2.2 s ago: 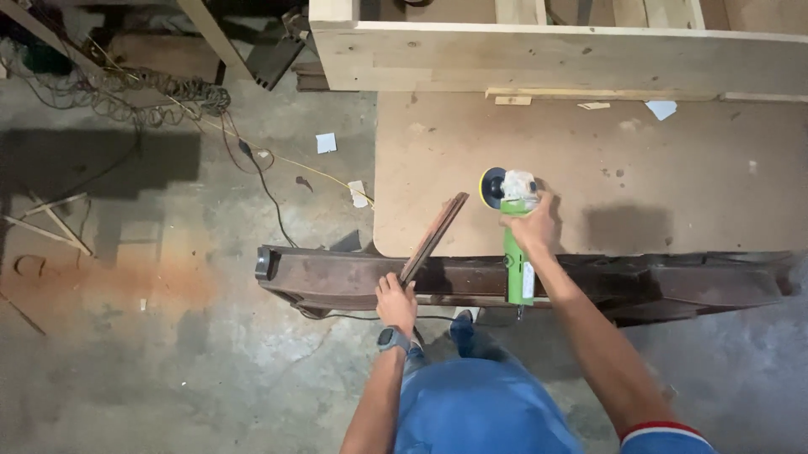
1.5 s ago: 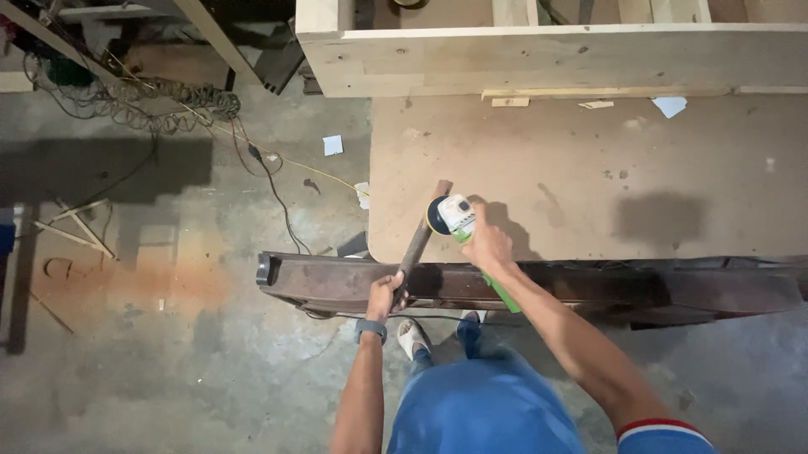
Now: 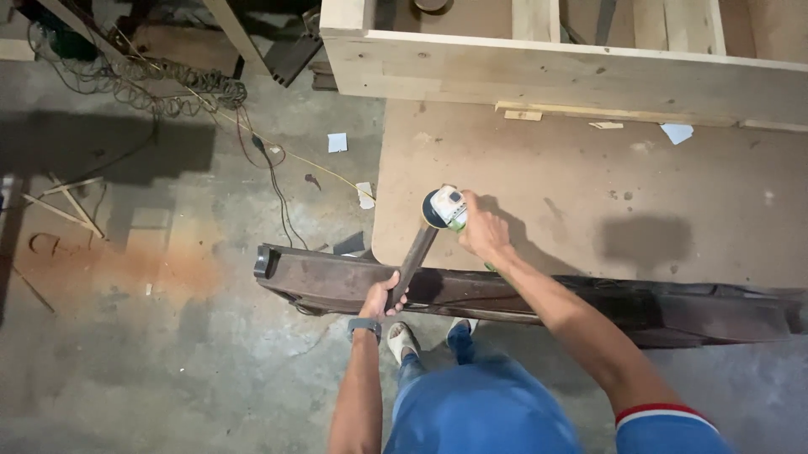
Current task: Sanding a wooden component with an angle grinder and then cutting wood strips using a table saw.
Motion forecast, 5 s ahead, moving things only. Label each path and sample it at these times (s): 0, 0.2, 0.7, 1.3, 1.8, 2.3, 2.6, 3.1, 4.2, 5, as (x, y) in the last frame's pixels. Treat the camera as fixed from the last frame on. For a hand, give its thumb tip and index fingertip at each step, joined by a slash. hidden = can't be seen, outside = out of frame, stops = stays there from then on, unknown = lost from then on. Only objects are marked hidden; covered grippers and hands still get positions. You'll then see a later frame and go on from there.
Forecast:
green angle grinder: (470, 235) (484, 225) (515, 240) (474, 236) (471, 228) (478, 229) (474, 226) (467, 230) (478, 228) (507, 243)
right hand: (464, 235)/(463, 198) (473, 218)/(480, 184) (494, 225)/(523, 193) (461, 243)/(460, 202) (457, 231)/(461, 191) (463, 230)/(468, 186) (462, 228)/(463, 186) (453, 235)/(456, 189) (461, 228)/(467, 187) (492, 214)/(534, 201)

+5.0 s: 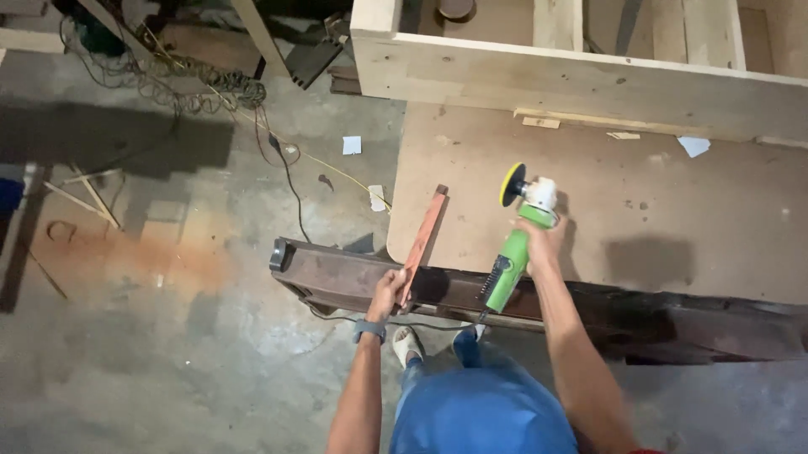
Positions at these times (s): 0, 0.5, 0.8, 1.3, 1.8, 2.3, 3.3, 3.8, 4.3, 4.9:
green angle grinder: (518, 246) (538, 273) (536, 277) (532, 279) (545, 287) (574, 298) (586, 293) (558, 277) (545, 256) (535, 212)
dark reddish-brown wooden strip: (422, 246) (415, 247) (410, 244) (405, 241) (415, 232) (436, 235) (435, 198) (439, 191) stops
left hand: (406, 273)/(406, 284) (399, 272)/(405, 283) (390, 269)/(408, 286) (395, 266)/(400, 279) (424, 261)/(411, 267) (430, 222)/(409, 214) (410, 241)/(402, 234) (528, 326)/(528, 294) (553, 302)/(523, 276) (546, 265)/(518, 232)
right hand: (504, 217)/(546, 207) (540, 249)/(565, 245) (534, 254)/(559, 251) (532, 256)/(556, 253) (548, 262)/(572, 262) (591, 267)/(593, 273) (598, 258)/(602, 265) (569, 255)/(566, 256) (555, 237)/(542, 236) (519, 223)/(535, 221)

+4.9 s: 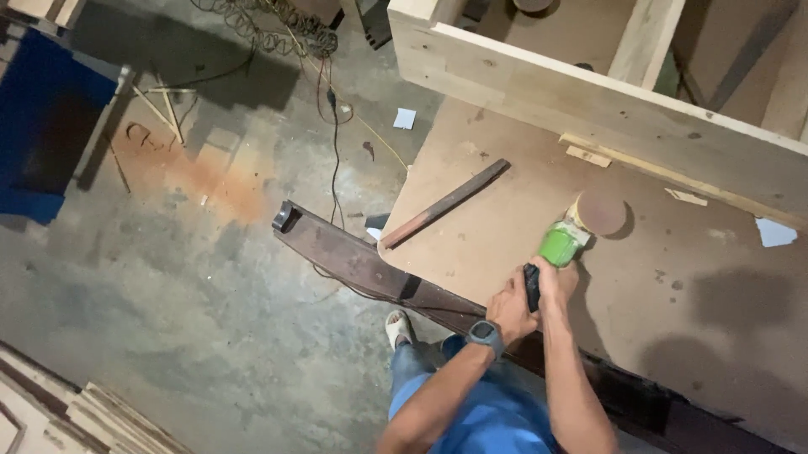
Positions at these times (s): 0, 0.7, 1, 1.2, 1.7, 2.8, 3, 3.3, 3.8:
green angle grinder: (559, 247) (577, 245) (592, 241) (592, 241) (592, 241) hidden hidden hidden hidden
dark reddish-brown wooden strip: (447, 204) (426, 227) (350, 293) (307, 331) (356, 341) (393, 278) (384, 286) stops
left hand: (538, 314)/(522, 268) (391, 264)/(377, 255) (318, 291)/(312, 282) (292, 317)/(287, 307) (346, 309)/(357, 291) (364, 267)/(373, 249) stops
right hand: (530, 258)/(551, 260) (544, 268)/(588, 283) (390, 330)/(419, 317) (341, 339)/(362, 322) (345, 362)/(366, 358) (388, 290)/(392, 286) (381, 293)/(376, 296) (380, 296)/(396, 293) (377, 294)/(388, 299)

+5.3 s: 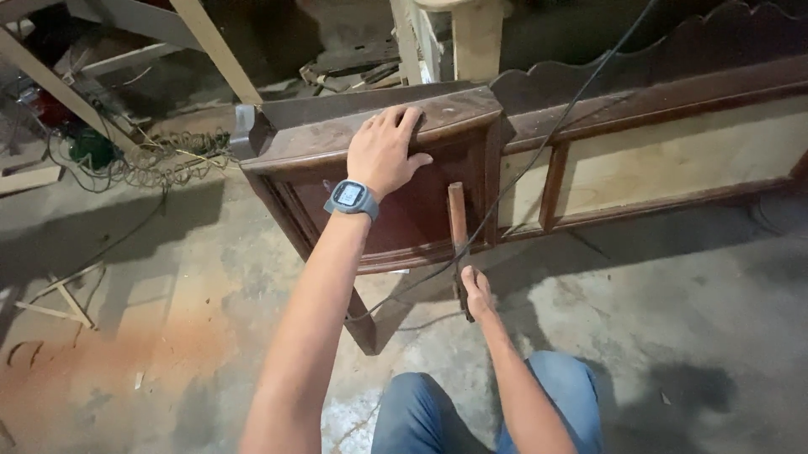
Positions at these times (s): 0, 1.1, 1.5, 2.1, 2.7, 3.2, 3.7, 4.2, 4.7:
dark reddish-brown wooden strip: (461, 248) (495, 249) (493, 267) (515, 317) (583, 272) (485, 150) (475, 138) (483, 128) (477, 127)
left hand: (427, 161)/(419, 117) (448, 217)/(450, 203) (446, 226)/(452, 202) (457, 233)/(463, 235) (455, 313)/(462, 275) (427, 247)/(427, 234) (458, 236)/(458, 226) (467, 221)/(466, 216) (470, 222)/(461, 222)
right hand: (464, 266)/(469, 271) (513, 286)/(534, 268) (514, 319)/(534, 306) (543, 373)/(545, 330) (562, 251)/(583, 249) (476, 107)/(513, 88) (455, 87)/(509, 56) (462, 85)/(511, 56) (452, 151)/(488, 113)

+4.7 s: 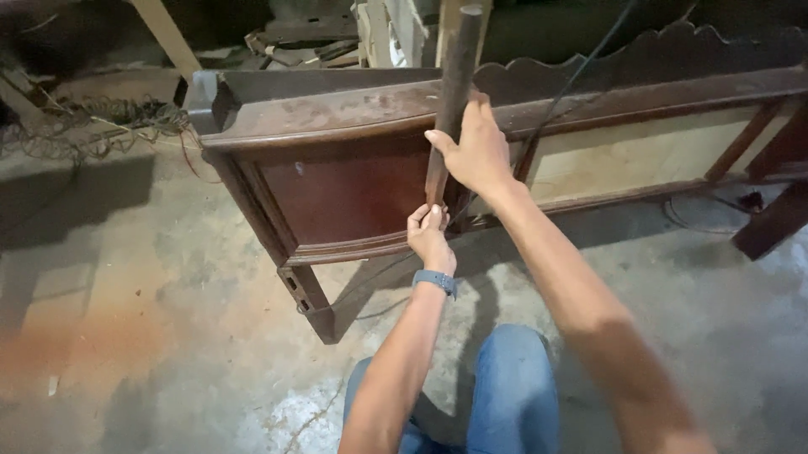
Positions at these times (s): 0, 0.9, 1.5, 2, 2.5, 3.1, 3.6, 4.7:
dark reddish-brown wooden strip: (449, 113) (449, 105) (449, 107) (452, 102) (452, 100) (462, 100) (462, 99) (535, 175)
left hand: (436, 208)/(427, 208) (435, 203)/(415, 213) (434, 196)/(417, 210) (395, 201)/(391, 199) (353, 157)/(338, 105) (359, 158)/(339, 109) stops
right hand: (429, 136)/(465, 100) (437, 131)/(451, 108) (425, 166)/(434, 123) (424, 161)/(439, 128) (424, 151)/(438, 116) (432, 150)/(437, 113) (431, 147)/(433, 103) (522, 183)/(542, 160)

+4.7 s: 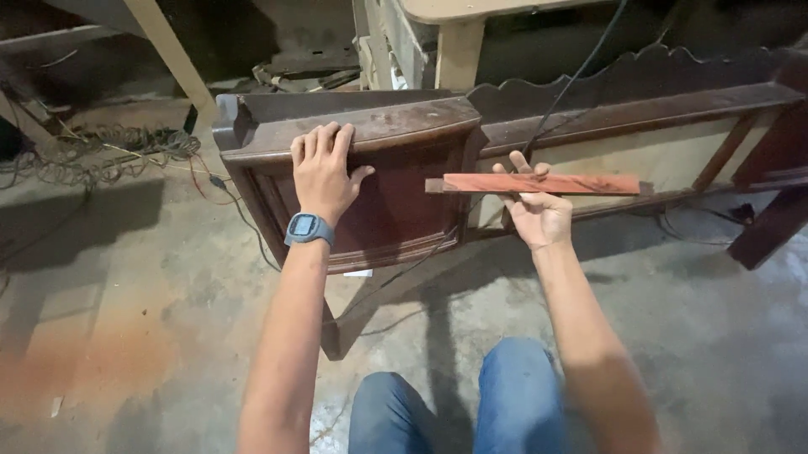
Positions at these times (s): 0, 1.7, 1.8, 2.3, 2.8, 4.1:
dark reddish-brown wooden strip: (533, 184) hidden outside hidden hidden hidden

